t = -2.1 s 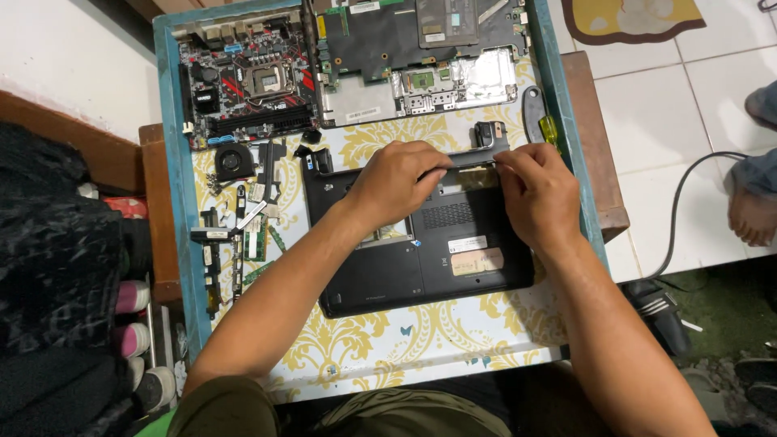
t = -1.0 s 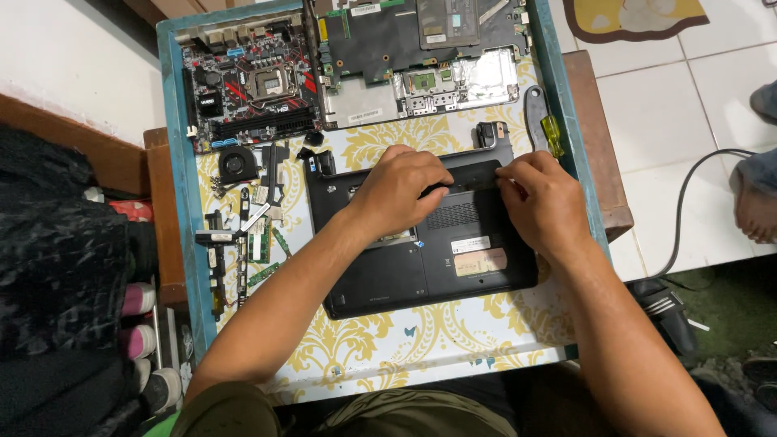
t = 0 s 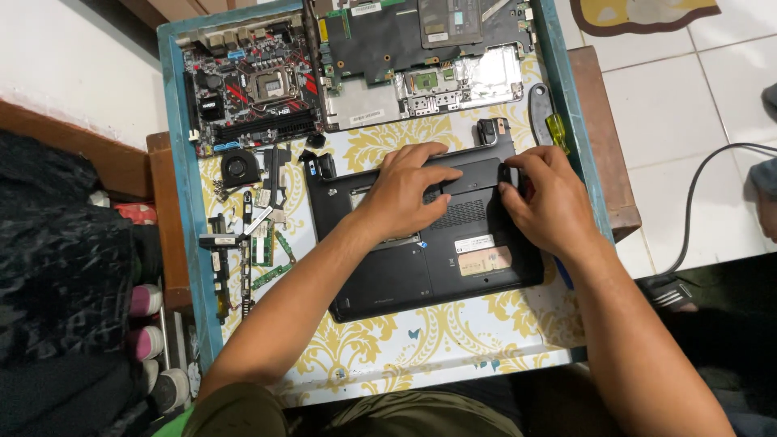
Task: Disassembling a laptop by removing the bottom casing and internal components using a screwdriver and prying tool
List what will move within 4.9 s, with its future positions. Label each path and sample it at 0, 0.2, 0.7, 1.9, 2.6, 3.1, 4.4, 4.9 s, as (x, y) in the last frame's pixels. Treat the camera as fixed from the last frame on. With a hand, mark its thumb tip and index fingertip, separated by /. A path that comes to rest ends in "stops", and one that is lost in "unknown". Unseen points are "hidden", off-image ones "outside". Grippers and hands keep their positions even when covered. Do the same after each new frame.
black laptop bottom casing: (422, 231) (423, 230) (415, 258) stops
small black access cover: (470, 176) (462, 207) stops
red-handled screwdriver: hidden hidden hidden (513, 191) (478, 215) (474, 216) (490, 216) (485, 220)
left hand: (446, 198)/(457, 174) (452, 200)/(458, 176) (449, 228)/(458, 199) (452, 227)/(458, 193) (452, 232)/(459, 197) (450, 232)/(459, 196) (452, 233)/(461, 211) (448, 237)/(461, 206)
right hand: (502, 188)/(509, 164) (502, 189)/(508, 165) (502, 212)/(515, 195) (507, 186)/(521, 157) (475, 222)/(456, 193) (464, 213)/(451, 197) (492, 220)/(481, 190) (470, 219)/(477, 199)

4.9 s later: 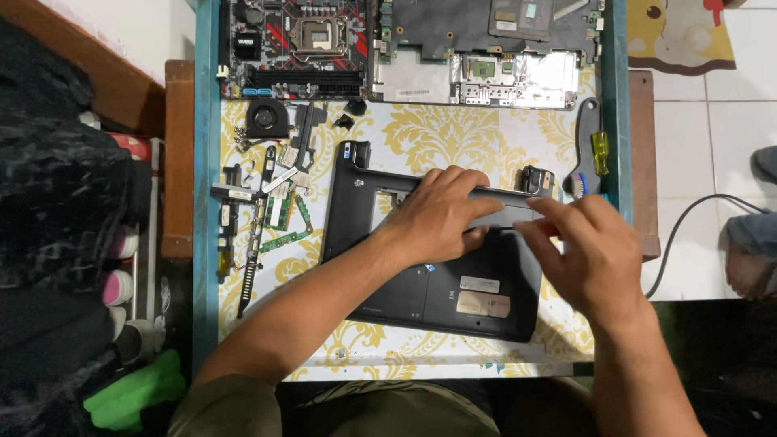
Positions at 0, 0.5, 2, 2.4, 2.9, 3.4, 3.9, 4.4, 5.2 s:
large square black access cover: (521, 16) (521, 16) (521, 16) (521, 16) (521, 16) (521, 16) (528, 4) (527, 10) (515, 49)
red-handled screwdriver: (539, 227) (537, 224) (538, 227) (526, 232) (536, 231) (555, 213) (558, 206) (552, 208) (566, 210)
left hand: (482, 236)/(501, 208) (487, 233)/(500, 210) (478, 233)/(504, 196) (488, 232)/(503, 197) (487, 233)/(505, 197) (533, 16)/outside (529, 5)/outside (528, 7)/outside (501, 41)/(489, 30)
right hand: (522, 223)/(535, 204) (537, 234)/(531, 194) (530, 222)/(528, 202) (524, 236)/(519, 224) (528, 234)/(532, 221) (541, 215)/(557, 185) (547, 213)/(560, 180) (540, 216)/(556, 180) (549, 205)/(559, 187)

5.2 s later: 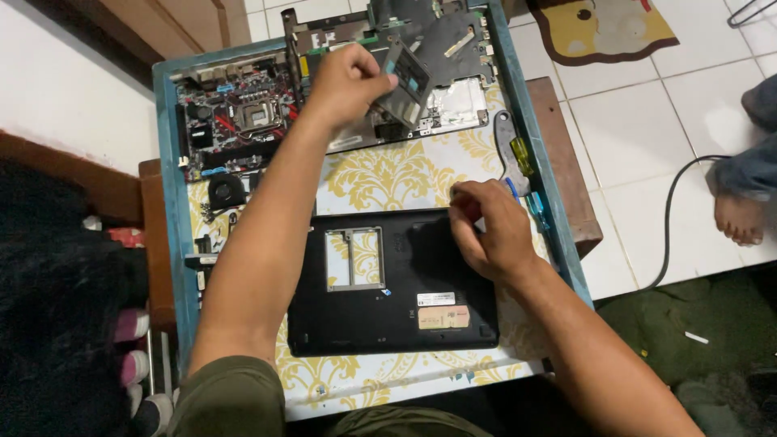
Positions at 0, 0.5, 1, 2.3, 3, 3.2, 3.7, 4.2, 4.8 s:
large square black access cover: (404, 85) (411, 208) (374, 246) (348, 247) (363, 222) (352, 197) (352, 225) (339, 240) (334, 231)
red-handled screwdriver: (469, 209) (446, 220) (413, 263) (402, 228) (420, 217) (414, 218) (411, 210) hidden hidden
left hand: (392, 82)/(378, 76) (394, 204)/(381, 196) (369, 289)/(364, 189) (304, 249)/(301, 217) (313, 248)/(289, 205) (314, 246)/(287, 213) (309, 241)/(317, 213) (300, 236)/(314, 215) (296, 238)/(299, 222)
right hand: (455, 208)/(455, 191) (402, 259)/(436, 180) (384, 295)/(397, 207) (377, 221)/(373, 214) (395, 209)/(399, 204) (388, 209)/(397, 206) (393, 213)/(394, 197) (377, 237)/(371, 235) (378, 229)/(369, 236)

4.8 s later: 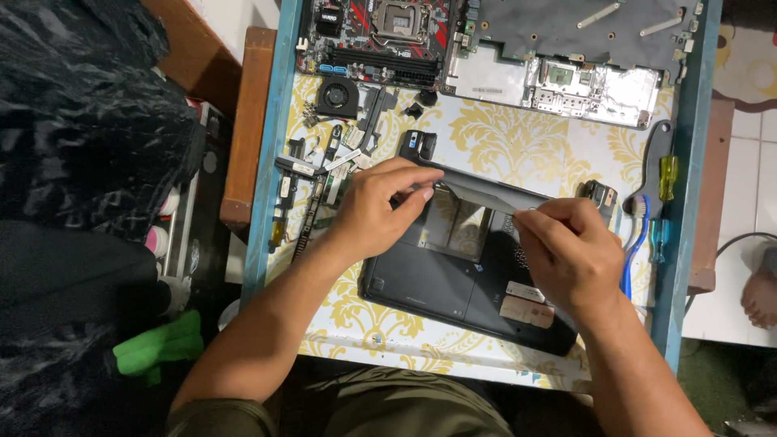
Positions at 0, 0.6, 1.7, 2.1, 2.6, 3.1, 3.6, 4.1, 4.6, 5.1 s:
large square black access cover: (477, 197) (474, 201) (458, 218) stops
red-handled screwdriver: hidden hidden hidden hidden (548, 233) (526, 227) (518, 233) (509, 256) stops
left hand: (430, 189)/(443, 174) (430, 196)/(448, 180) (433, 247)/(442, 204) (426, 247)/(442, 200) (430, 247)/(445, 204) (430, 246)/(444, 206) (427, 246)/(441, 206) (429, 248)/(442, 203) (428, 248)/(440, 206) (418, 245)/(442, 203)
right hand: (530, 213)/(521, 217) (518, 215)/(508, 221) (481, 261)/(482, 243) (472, 264)/(478, 242) (546, 238)/(548, 209) (521, 230)/(518, 205) (502, 243)/(505, 220) (498, 269)/(492, 247) (494, 261)/(498, 246) (499, 265)/(495, 226)

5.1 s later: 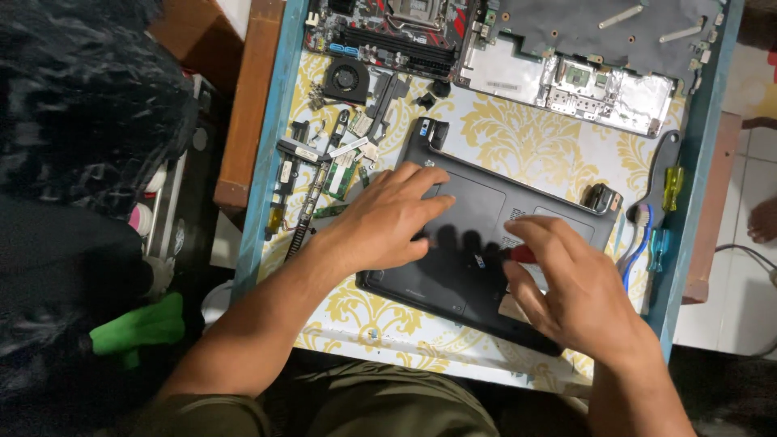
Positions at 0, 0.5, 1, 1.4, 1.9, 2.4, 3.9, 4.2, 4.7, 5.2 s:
red-handled screwdriver: (520, 254) (513, 266) (515, 262) (514, 254) (510, 263) (512, 257) (473, 235) (465, 208) (462, 222) (460, 240)
left hand: (423, 241)/(451, 199) (423, 242)/(449, 202) (420, 238)/(450, 201) (417, 235)/(447, 202) (418, 238)/(449, 201) (416, 242)/(449, 201) (420, 240)/(438, 216) stops
right hand: (511, 267)/(511, 227) (502, 279)/(503, 254) (497, 270)/(503, 246) (499, 258)/(512, 243) (513, 270)/(502, 246) (498, 267)/(501, 226) (461, 239)/(459, 217) (454, 215)/(460, 189) (446, 225)/(451, 201) (441, 241)/(457, 230)

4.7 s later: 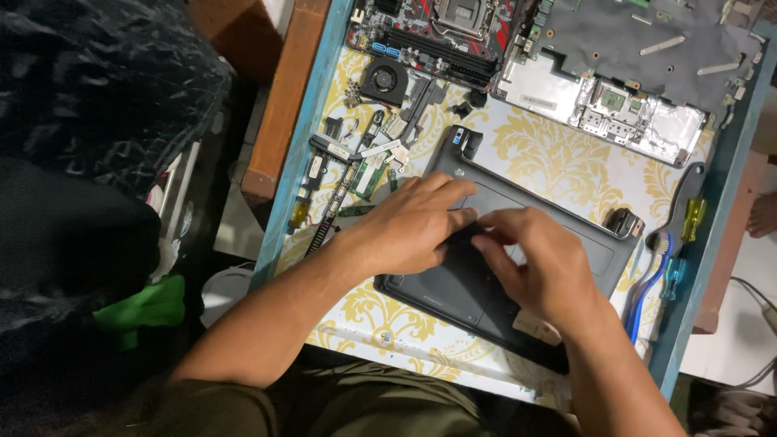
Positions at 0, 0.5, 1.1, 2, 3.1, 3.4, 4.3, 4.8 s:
red-handled screwdriver: (495, 235) (493, 253) hidden hidden (480, 259) (486, 257) (471, 259) (473, 253)
left hand: (443, 247)/(463, 224) (446, 248)/(469, 224) (464, 253)/(487, 195) (439, 247)/(457, 235) (451, 253)/(444, 241) (441, 248)/(448, 239) (441, 244)/(452, 235) (447, 238)/(451, 233)
right hand: (478, 236)/(486, 214) (472, 252)/(491, 243) (468, 257)/(462, 245) (476, 265)/(457, 250) (465, 270)/(468, 248) (475, 258)/(479, 253) (451, 264)/(469, 257) (457, 258)/(482, 254)

